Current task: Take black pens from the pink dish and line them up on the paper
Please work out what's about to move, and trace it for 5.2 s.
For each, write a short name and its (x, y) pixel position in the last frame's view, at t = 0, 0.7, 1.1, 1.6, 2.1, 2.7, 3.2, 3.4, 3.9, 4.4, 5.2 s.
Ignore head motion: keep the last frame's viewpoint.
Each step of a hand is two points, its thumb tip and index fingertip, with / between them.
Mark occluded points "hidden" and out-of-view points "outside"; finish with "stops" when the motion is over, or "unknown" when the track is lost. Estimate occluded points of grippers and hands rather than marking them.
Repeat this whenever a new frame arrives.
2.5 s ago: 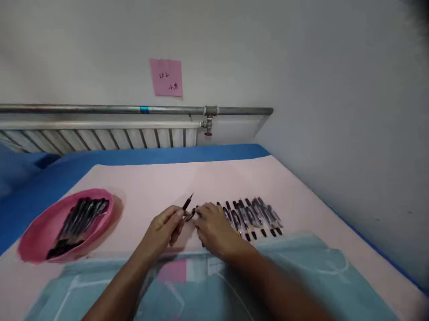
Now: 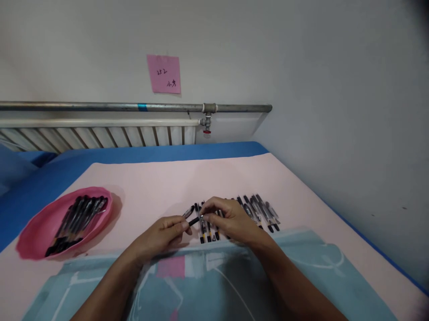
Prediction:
black gel pen: (188, 225) (184, 231) (186, 228) (185, 219) (187, 218) (187, 218) (188, 219) (188, 218) (188, 219) (187, 219) (178, 206)
small silver pen tip cone: (201, 217) (200, 221) (200, 219) (200, 207) (200, 206) (198, 202) (200, 203) (200, 203) (200, 204) (199, 205) (188, 193)
left hand: (188, 221)/(190, 234) (186, 224)/(186, 239) (187, 221)/(187, 236) (184, 215)/(188, 229) (187, 215)/(191, 227) (186, 214)/(192, 225) (189, 214)/(194, 225) (189, 213)/(194, 226) (188, 213)/(194, 225) (188, 214)/(193, 226) (186, 211)/(182, 216)
right hand: (209, 216)/(202, 215) (204, 219)/(201, 218) (200, 217)/(201, 216) (201, 209)/(198, 205) (199, 209)/(198, 208) (201, 206)/(195, 200) (199, 204)/(195, 204) (199, 204)/(195, 201) (199, 204)/(197, 204) (199, 206)/(193, 205) (204, 201)/(199, 200)

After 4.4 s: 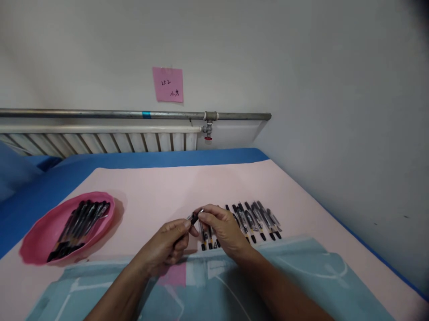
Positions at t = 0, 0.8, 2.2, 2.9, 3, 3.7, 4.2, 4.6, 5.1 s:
black gel pen: (189, 226) (180, 212) (191, 224) (148, 198) (124, 195) hidden hidden hidden hidden
black and clear pen barrel: (201, 234) (201, 234) (201, 234) (201, 234) (201, 234) (201, 234) (201, 234) (198, 227) (183, 219)
clear pen cap with black clip: hidden (189, 213) (199, 219) (156, 188) (132, 184) hidden hidden hidden hidden
small silver pen tip cone: (201, 211) (189, 199) hidden hidden hidden hidden hidden hidden hidden
left hand: (190, 220)/(195, 232) (188, 217)/(183, 222) (195, 226)/(197, 227) (148, 201)/(152, 197) (125, 196)/(127, 194) (85, 218)/(87, 218) (183, 218)/(183, 216) (197, 232)/(196, 227) (186, 227)/(187, 225)
right hand: (201, 212)/(195, 211) (205, 207)/(201, 207) (202, 210)/(200, 214) (196, 212)/(194, 212) (195, 214)/(193, 213) (205, 207)/(203, 208) (210, 208)/(205, 210) (209, 213)/(203, 214) (209, 216)/(202, 216)

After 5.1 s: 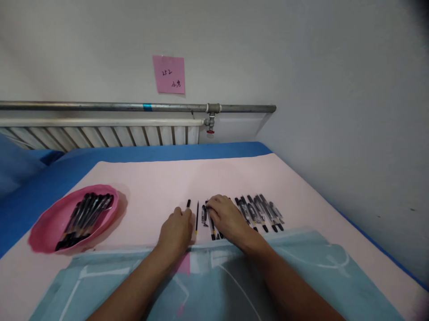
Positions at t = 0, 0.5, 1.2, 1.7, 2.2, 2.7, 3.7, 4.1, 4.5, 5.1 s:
thin black ink refill: (197, 217) (184, 211) (208, 202) (216, 197) (222, 193) (220, 195) stops
left hand: (189, 219)/(190, 217) (181, 217)/(180, 221) (191, 211)/(192, 209) (184, 208)/(185, 208) (191, 212)/(195, 210) (193, 214)/(193, 221) (193, 217)/(191, 227) (189, 212)/(190, 219) (188, 211)/(193, 215) (189, 213)/(191, 219)
right hand: (212, 209)/(205, 209) (210, 209)/(204, 210) (205, 204)/(205, 212) (211, 197)/(210, 205) (220, 190)/(216, 195) (219, 192)/(213, 196) (217, 203)/(211, 203) (213, 200)/(209, 204) (222, 193)/(217, 197) (220, 196)/(214, 199)

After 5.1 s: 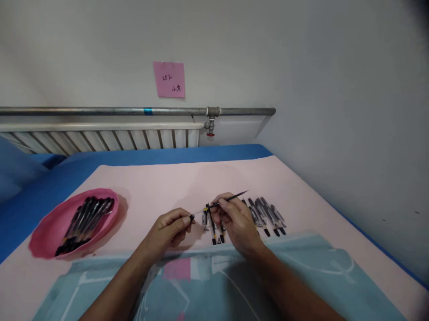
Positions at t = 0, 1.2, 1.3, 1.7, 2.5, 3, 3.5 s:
black and clear pen barrel: (188, 219) (178, 215) (178, 216) (181, 216) (187, 225) (188, 227) (189, 228)
thin black ink refill: (223, 202) (186, 204) (186, 205) (189, 207) (197, 222) (198, 224) hidden
small silver pen tip cone: hidden hidden hidden hidden (203, 219) (204, 221) (196, 227)
left hand: (190, 217)/(192, 223) (181, 209)/(182, 216) (183, 210)/(184, 217) (185, 212)/(186, 219) (191, 226)/(190, 234) stops
right hand: (220, 200)/(215, 202) (211, 220)/(209, 226) (209, 224)/(210, 230) (207, 229)/(206, 232) (206, 221)/(204, 221) (206, 223)/(205, 224) (202, 225)/(196, 227)

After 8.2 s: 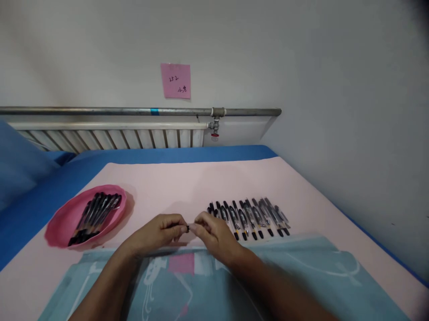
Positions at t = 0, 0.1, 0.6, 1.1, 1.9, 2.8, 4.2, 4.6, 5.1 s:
black and clear pen barrel: (182, 228) (182, 228) (185, 231) (187, 226) (186, 233) (181, 219) (186, 219) stops
clear pen cap with black clip: (208, 216) (208, 216) (208, 216) (208, 216) (208, 216) hidden (206, 202) (205, 205) (210, 202)
small silver pen tip cone: hidden (190, 226) hidden hidden hidden (192, 215) (195, 215) hidden hidden
left hand: (187, 227)/(185, 236) (186, 227)/(184, 236) (188, 231)/(184, 240) (192, 228)/(190, 236) (190, 236)/(189, 242) (188, 220)/(187, 226) (191, 220)/(191, 225) stops
right hand: (192, 224)/(195, 231) (192, 228)/(193, 228) (193, 232)/(191, 234) (195, 224)/(195, 229) (197, 233)/(203, 245) (206, 218)/(206, 221) (206, 207)/(205, 204) (203, 208)/(205, 207) (207, 205)/(210, 205)

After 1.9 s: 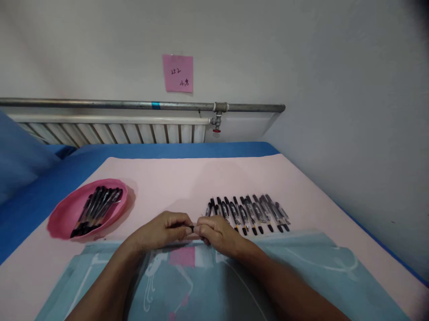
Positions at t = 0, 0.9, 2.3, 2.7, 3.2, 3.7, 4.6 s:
black and clear pen barrel: (188, 227) (182, 214) (187, 213) (187, 214) (189, 214) (190, 215) (193, 215)
clear pen cap with black clip: (208, 210) hidden (207, 198) (206, 201) (211, 197) (205, 203) (204, 208)
left hand: (191, 231)/(190, 236) (189, 214)/(188, 220) (193, 215)/(192, 220) (195, 215)/(194, 220) (195, 216)/(194, 221) (198, 217)/(197, 220) (197, 216)/(197, 223)
right hand: (199, 228)/(204, 239) (207, 213)/(207, 216) (207, 202)/(207, 200) (205, 203)/(206, 203) (209, 200)/(212, 200) (204, 205)/(205, 201) (205, 205)/(204, 203)

